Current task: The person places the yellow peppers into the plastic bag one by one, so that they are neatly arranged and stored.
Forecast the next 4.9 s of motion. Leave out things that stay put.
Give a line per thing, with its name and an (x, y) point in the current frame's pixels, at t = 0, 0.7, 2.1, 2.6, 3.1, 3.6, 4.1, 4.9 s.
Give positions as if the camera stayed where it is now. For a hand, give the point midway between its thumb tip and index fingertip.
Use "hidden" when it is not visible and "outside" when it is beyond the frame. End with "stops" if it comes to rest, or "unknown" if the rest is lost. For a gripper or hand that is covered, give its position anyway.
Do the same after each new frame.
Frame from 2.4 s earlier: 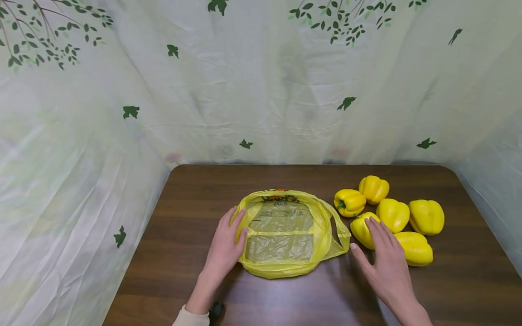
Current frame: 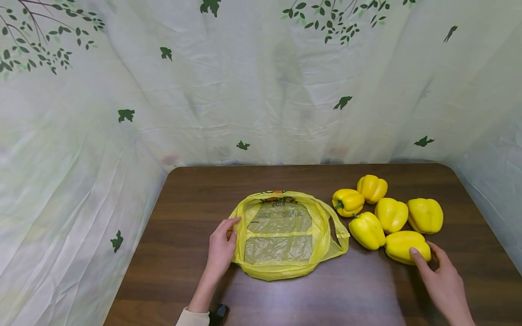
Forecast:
yellow bell pepper: (407, 247) (406, 246) (413, 246) (404, 241) (388, 237) (376, 234) (367, 230) (347, 227)
right hand: (417, 243) (411, 247) (418, 244) (406, 240) (388, 234) (378, 229) (369, 225) (347, 225)

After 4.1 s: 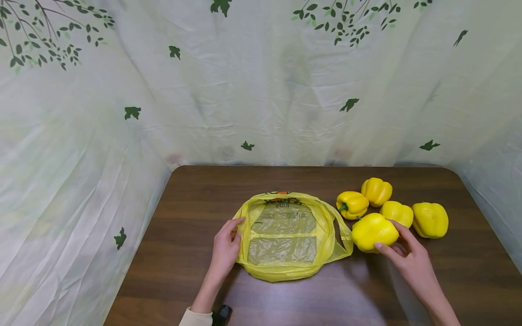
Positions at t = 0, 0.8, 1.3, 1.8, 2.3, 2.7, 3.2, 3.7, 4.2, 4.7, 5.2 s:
yellow bell pepper: (374, 233) (354, 229) (344, 226) (336, 224) (329, 224) (323, 222) (314, 224) (307, 219) (300, 216) (292, 215) (285, 214)
right hand: (374, 228) (352, 227) (342, 223) (334, 221) (326, 220) (319, 220) (308, 220) (301, 217) (292, 215) (283, 214) (275, 213)

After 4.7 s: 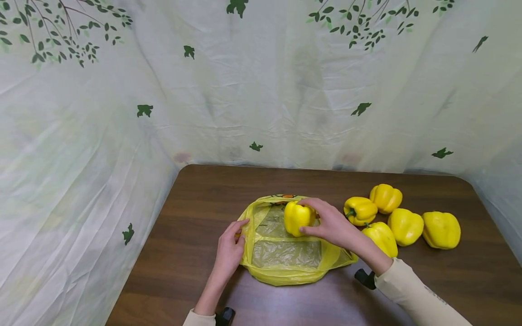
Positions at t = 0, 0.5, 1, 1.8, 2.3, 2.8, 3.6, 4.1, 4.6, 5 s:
yellow bell pepper: (299, 218) (292, 217) (285, 218) (274, 223) (271, 217) (272, 214) (268, 213) (267, 213) stops
right hand: (290, 216) (282, 215) (274, 216) (263, 219) (261, 212) (263, 209) (259, 210) (258, 208) (262, 209) (269, 210)

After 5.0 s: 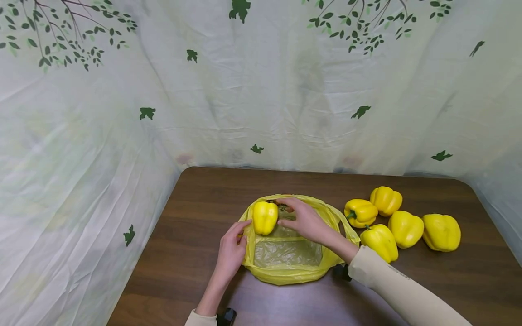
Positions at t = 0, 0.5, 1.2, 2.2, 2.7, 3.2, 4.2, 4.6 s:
right hand: (270, 211) (275, 219) (290, 222) (317, 230) (326, 234) (339, 233) (366, 232) (370, 233)

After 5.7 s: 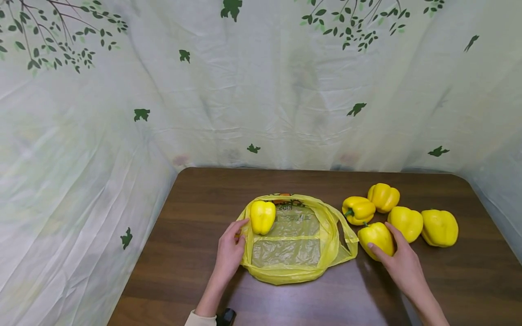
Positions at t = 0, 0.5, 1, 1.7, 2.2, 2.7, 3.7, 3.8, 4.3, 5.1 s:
yellow bell pepper: (376, 241) (376, 241) (376, 242) (378, 237) (370, 233) (362, 231) (346, 228) (345, 227) (337, 225) (322, 223)
right hand: (370, 232) (369, 233) (370, 234) (371, 230) (364, 226) (355, 224) (338, 222) (337, 222) (329, 220) (313, 219)

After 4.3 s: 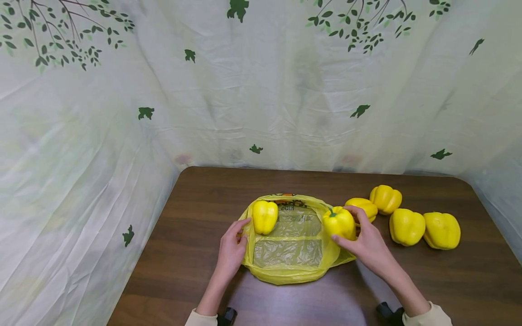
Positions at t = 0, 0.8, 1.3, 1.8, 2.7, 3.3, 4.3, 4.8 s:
yellow bell pepper: (339, 225) (325, 224) (315, 224) (309, 224) (301, 219) (299, 219) (293, 217) (291, 217)
right hand: (331, 221) (315, 220) (306, 220) (298, 218) (290, 212) (288, 211) stops

